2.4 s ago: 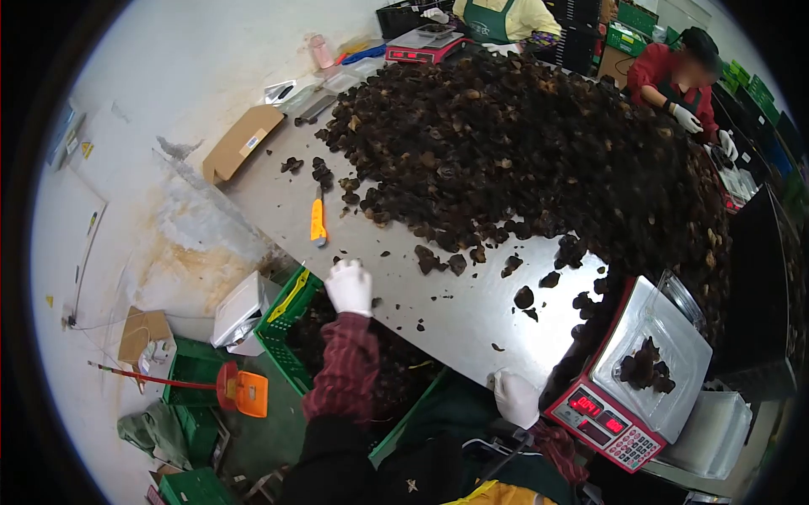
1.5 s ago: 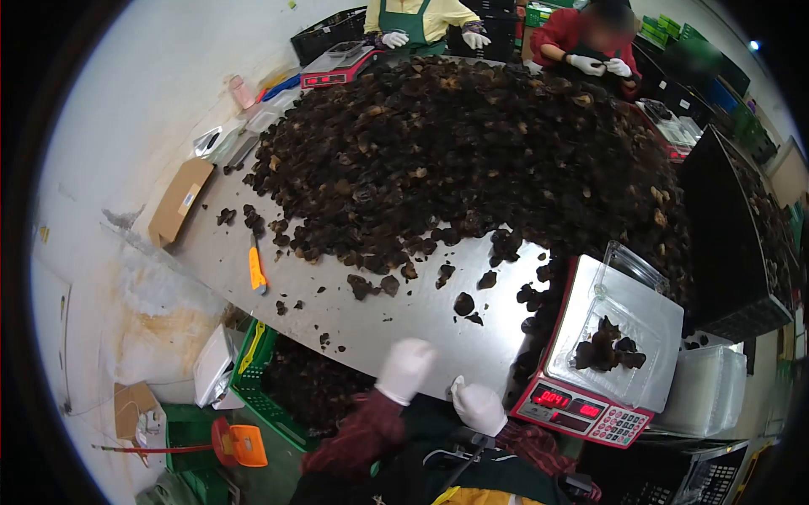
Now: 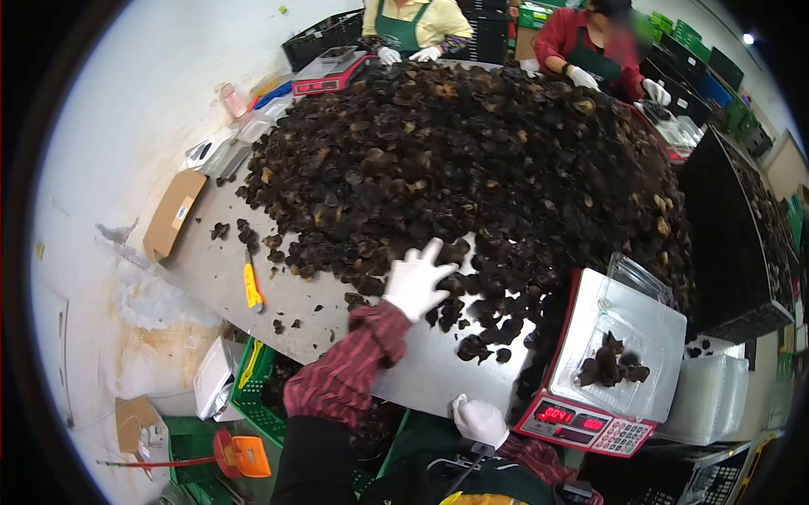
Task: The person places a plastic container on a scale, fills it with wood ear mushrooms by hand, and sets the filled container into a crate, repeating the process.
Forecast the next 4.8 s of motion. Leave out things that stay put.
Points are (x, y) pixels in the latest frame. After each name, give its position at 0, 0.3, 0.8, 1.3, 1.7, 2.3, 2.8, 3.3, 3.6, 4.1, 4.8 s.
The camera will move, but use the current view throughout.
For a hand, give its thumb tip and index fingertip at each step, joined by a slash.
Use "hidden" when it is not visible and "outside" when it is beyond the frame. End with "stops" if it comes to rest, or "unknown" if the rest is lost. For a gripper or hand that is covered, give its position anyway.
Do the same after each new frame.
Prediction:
left hand: (445, 295)/(454, 267) (471, 310)/(474, 274) (521, 279)/(523, 249) (481, 301)/(485, 271) (409, 251)/(414, 239) (352, 333)/(356, 321) (420, 306)/(430, 297) (436, 344)/(432, 309) (482, 352)/(487, 327) (366, 320)/(367, 315) (482, 309)/(481, 281)

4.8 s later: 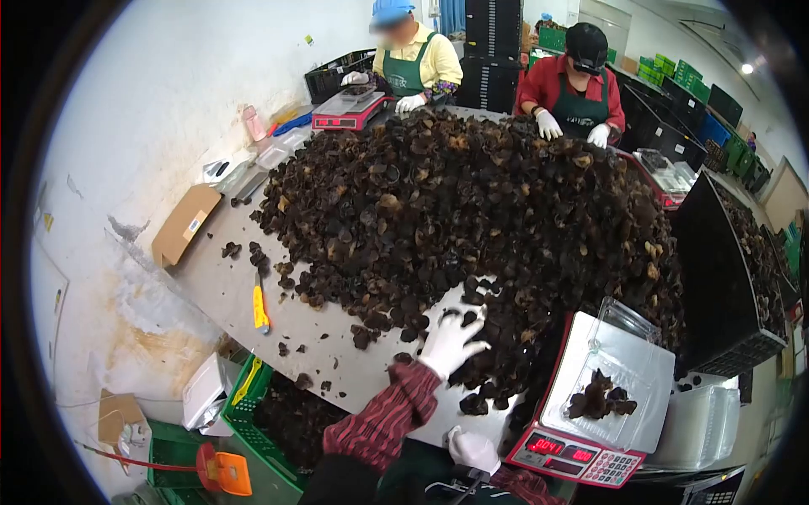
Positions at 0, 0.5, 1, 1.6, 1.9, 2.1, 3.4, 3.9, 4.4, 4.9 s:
left hand: (480, 347)/(481, 322) (431, 255)/(433, 244) (418, 346)/(426, 341) (490, 394)/(503, 365) (457, 371)/(467, 343) (495, 362)/(503, 335) (489, 374)/(496, 365) (455, 377)/(454, 364) (481, 386)/(483, 351) (480, 368)/(475, 363)
right hand: (451, 435)/(456, 436) (446, 431)/(450, 430) (449, 429)/(449, 426) (449, 438)/(454, 438) (455, 435)/(459, 442) (455, 435)/(460, 441) (455, 436)/(459, 440) (458, 429)/(463, 432) (452, 452)/(456, 451) (645, 449)/(637, 448)

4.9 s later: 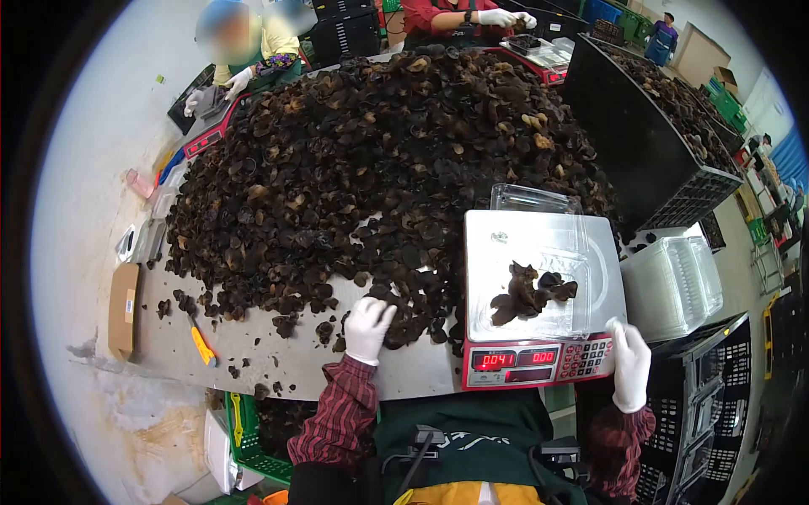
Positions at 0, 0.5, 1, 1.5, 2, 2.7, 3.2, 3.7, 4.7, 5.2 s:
clear plastic clamshell container: (531, 271) (531, 271) (531, 271) (512, 267) stops
handful of wood ear mushrooms: (397, 323) (545, 285) (514, 290) (514, 290) (514, 290) hidden hidden hidden hidden hidden
handful of wood ear mushrooms: hidden hidden hidden (392, 308) (382, 289) (529, 284) (511, 291) stops
left hand: (393, 308)/(384, 305) (536, 300)/(538, 281) (402, 321)/(391, 285) (419, 343)/(414, 313) (393, 287)/(385, 275) (521, 304)/(530, 274) (387, 286)/(391, 283) (399, 294)/(410, 260) (508, 291)/(519, 262) (475, 276)/(482, 258)
right hand: (608, 332)/(601, 333) (567, 298)/(568, 286) (583, 296)/(586, 288) (552, 279)/(560, 265) (562, 291)/(568, 268) (575, 284)/(574, 265) (558, 232)/(560, 217) (495, 198)/(492, 190) (597, 299)/(600, 283) (587, 297)/(590, 286)

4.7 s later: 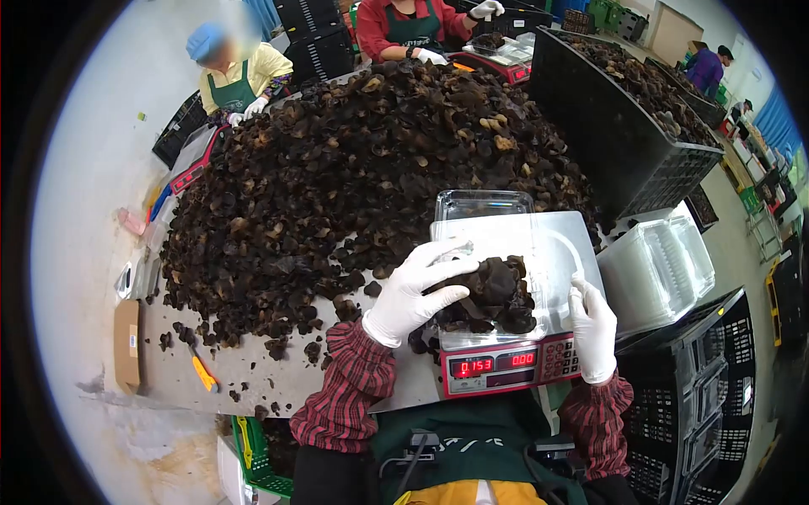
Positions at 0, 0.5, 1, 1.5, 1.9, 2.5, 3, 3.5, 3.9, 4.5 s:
clear plastic clamshell container: (485, 275) (485, 275) (485, 275) (485, 275) (485, 275) (485, 276) (484, 299) stops
left hand: (467, 300)/(475, 270) (437, 288)/(442, 269) (370, 312)/(370, 298) (344, 375)/(341, 361) (392, 308)/(389, 289) (438, 233)/(431, 206) (437, 338)/(430, 317) (437, 340)/(424, 317) (437, 338)/(425, 315) (414, 331)/(406, 305)
right hand: (568, 297)/(571, 280) (559, 295)/(563, 284) (578, 299)/(575, 294) (579, 302)/(576, 299) (572, 313)/(570, 308) (546, 322)/(542, 315) (543, 323)/(534, 312) (542, 332)/(536, 311) (542, 326)/(535, 311) (568, 305)/(563, 305)

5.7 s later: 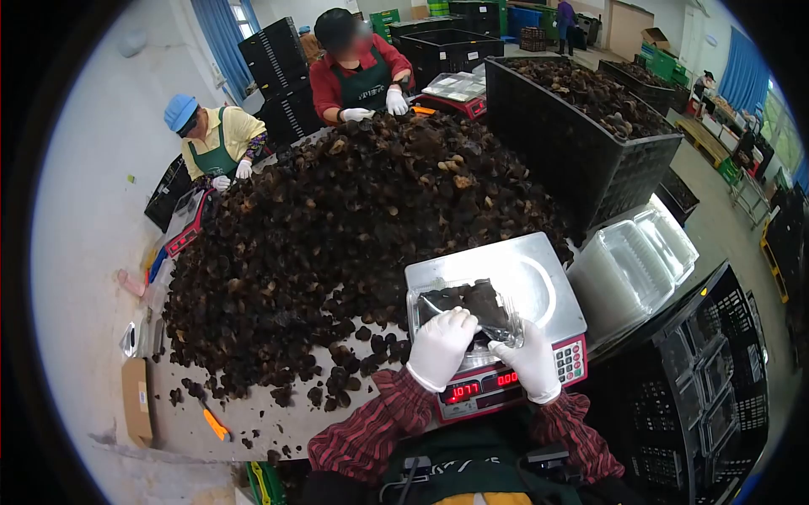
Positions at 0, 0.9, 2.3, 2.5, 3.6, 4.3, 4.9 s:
clear plastic clamshell container: (464, 316) (458, 306) (458, 306) (458, 306) (458, 325) (722, 401) (703, 365)
left hand: (475, 332)/(474, 315) (419, 312)/(419, 296) (338, 371)/(336, 366) (354, 344)/(351, 336) (419, 364)/(408, 340) (392, 368)/(393, 360) (400, 384)/(402, 379)
right hand: (492, 346)/(504, 320) (533, 322)/(539, 313) (556, 318)/(551, 319) (544, 318)/(537, 319) (515, 343)/(505, 323) (749, 399)/(747, 390) (726, 344)/(725, 360)

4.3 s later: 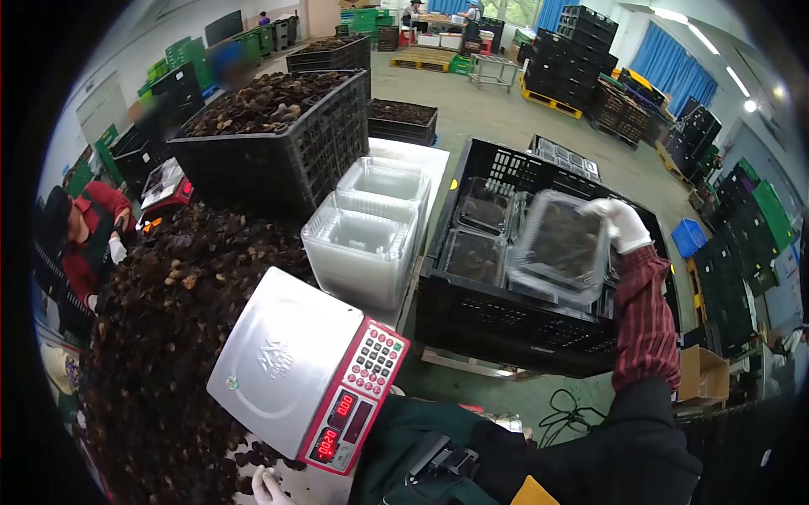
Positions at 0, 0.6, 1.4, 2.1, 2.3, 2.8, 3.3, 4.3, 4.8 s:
clear plastic clamshell container: (561, 246) (512, 237) hidden hidden hidden hidden hidden hidden hidden
clear plastic clamshell container: hidden hidden (351, 212) (254, 381) stops
handful of wood ear mushrooms: hidden hidden hidden hidden hidden (270, 490) (272, 474) (281, 381) (281, 381)
handful of wood ear mushrooms: hidden hidden hidden hidden hidden hidden hidden (238, 450) (206, 445)
left hand: (267, 472)/(263, 465) (294, 473)/(291, 469) (228, 419)/(212, 410) (223, 489)/(216, 486) (223, 492)/(220, 491) outside (278, 480)/(265, 472) (262, 453)/(239, 443) (214, 441)/(203, 435)
right hand: (592, 220)/(580, 216) (519, 204)/(532, 214) (355, 224)/(371, 220) (308, 450)/(298, 438) (332, 487)/(337, 478) (327, 423)/(321, 423) (311, 343)/(315, 326) (293, 355)/(295, 340) (297, 352)/(294, 336)

